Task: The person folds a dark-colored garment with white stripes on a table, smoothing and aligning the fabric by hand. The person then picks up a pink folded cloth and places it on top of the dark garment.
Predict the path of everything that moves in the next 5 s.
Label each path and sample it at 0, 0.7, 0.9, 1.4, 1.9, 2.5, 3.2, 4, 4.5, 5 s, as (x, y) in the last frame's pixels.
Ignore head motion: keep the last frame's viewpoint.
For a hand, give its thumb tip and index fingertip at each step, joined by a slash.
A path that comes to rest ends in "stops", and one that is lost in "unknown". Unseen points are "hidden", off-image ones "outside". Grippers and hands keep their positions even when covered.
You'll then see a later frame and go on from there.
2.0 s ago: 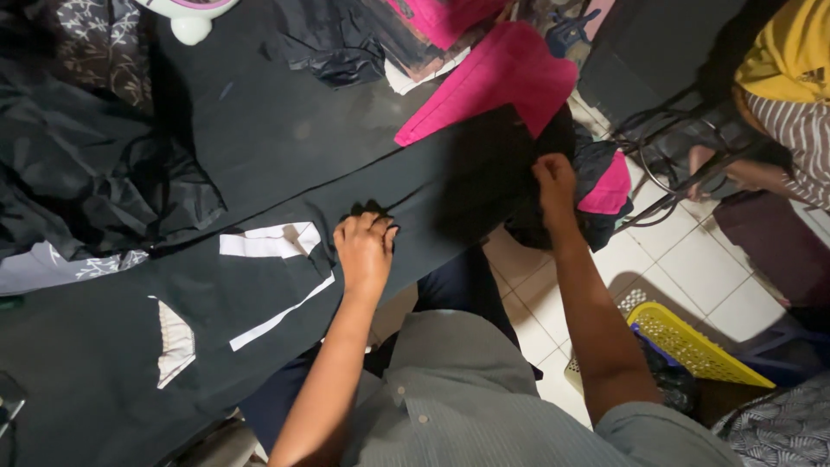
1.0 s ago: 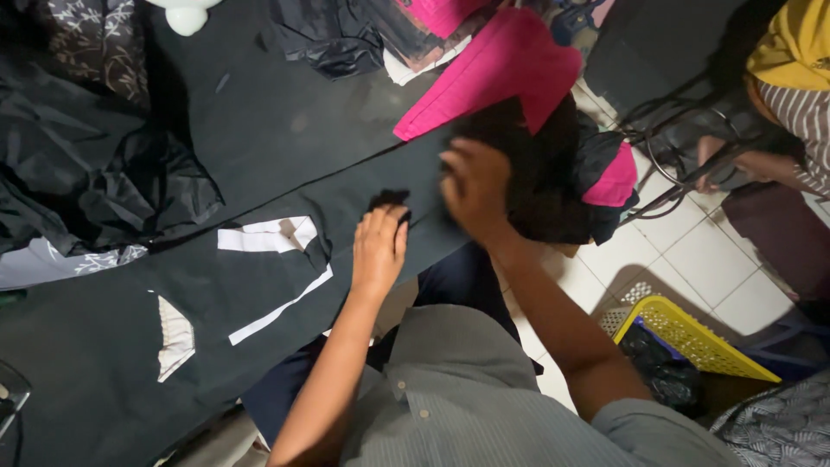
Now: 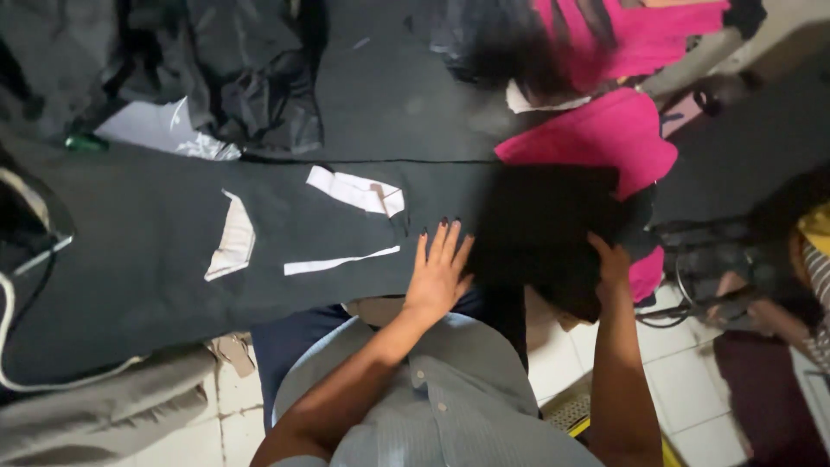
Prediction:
dark garment with white stripes: (415, 227) (386, 226) (349, 231) (345, 231) (339, 227) (348, 230) (338, 230) (339, 229) (340, 233) (368, 244)
left hand: (472, 278)/(468, 235) (418, 251)/(403, 217) (381, 239)/(378, 215) (268, 222)/(278, 207) (259, 212)/(242, 202) (337, 199)/(310, 171) (326, 213)/(297, 182) (348, 232)/(329, 201) (367, 316)/(377, 306) (370, 304)/(376, 303)
right hand: (595, 236)/(595, 232) (522, 176)/(526, 150) (414, 187)/(418, 153) (293, 260)/(284, 218) (374, 252)/(377, 209) (354, 226)/(364, 188) (356, 227)/(365, 190) (374, 186)/(379, 160) (384, 179)/(398, 161) (447, 243)/(461, 232)

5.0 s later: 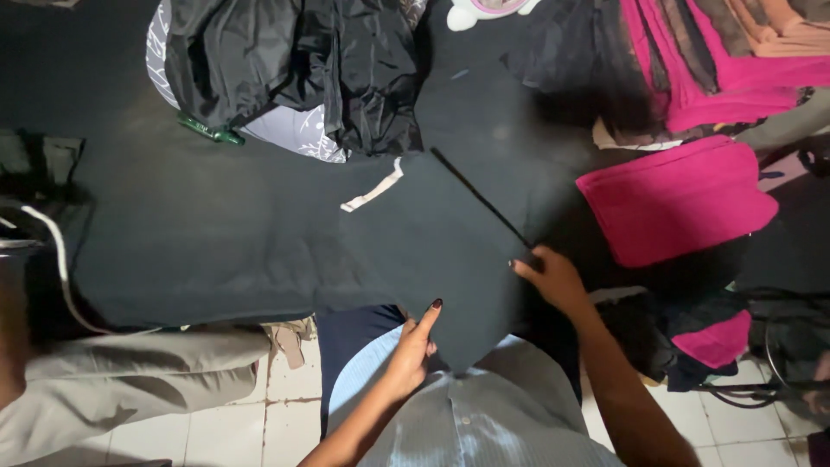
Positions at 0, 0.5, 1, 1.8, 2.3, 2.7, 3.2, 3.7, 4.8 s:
dark garment with white stripes: (441, 253) (488, 298) (544, 68) (490, 214) (479, 215) (480, 229) (478, 222) (472, 231) (475, 207)
left hand: (435, 308)/(438, 309) (415, 322)/(418, 302) (450, 104)/(464, 81) (467, 233)/(454, 198) (477, 190)/(465, 162) (476, 184)/(464, 158) (474, 179)/(450, 151) (472, 193)/(449, 168) (456, 253)/(439, 221)
right hand: (516, 266)/(530, 259) (592, 315)/(565, 290) (681, 92)/(673, 82) (535, 229)/(571, 188) (483, 184)/(501, 158) (484, 182)/(499, 155) (481, 176)/(522, 149) (479, 191)/(512, 165) (560, 267)/(560, 259)

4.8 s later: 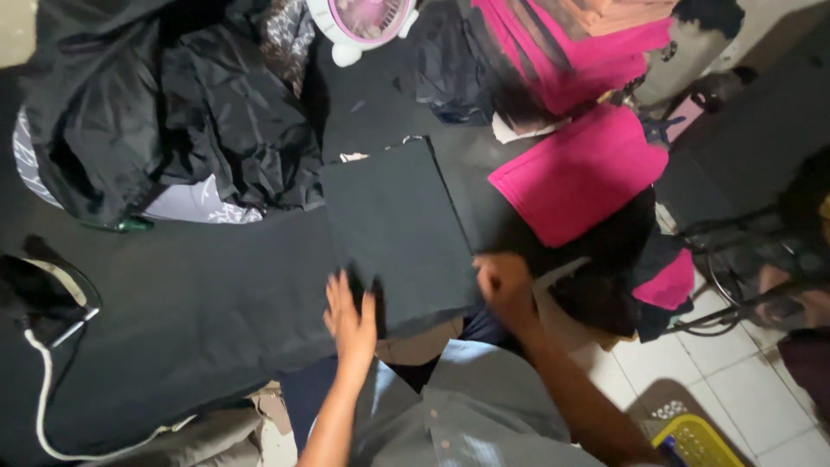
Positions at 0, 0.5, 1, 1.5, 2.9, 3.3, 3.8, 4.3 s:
pink folded cloth: (580, 173) (580, 173) (555, 173) (430, 290) (375, 225) stops
left hand: (373, 289)/(348, 264) (449, 249)/(419, 217) (446, 245)/(421, 216) (401, 252)/(437, 241) (358, 282)/(333, 255) (365, 235)/(343, 204) (369, 238)/(355, 211) (372, 255)/(344, 228)
right hand: (480, 266)/(477, 259) (504, 210)/(524, 181) (502, 202)/(509, 201) (463, 325)/(451, 303) (425, 228)/(430, 196) (378, 230)/(379, 193) (376, 235)/(374, 203) (377, 243)/(379, 210)

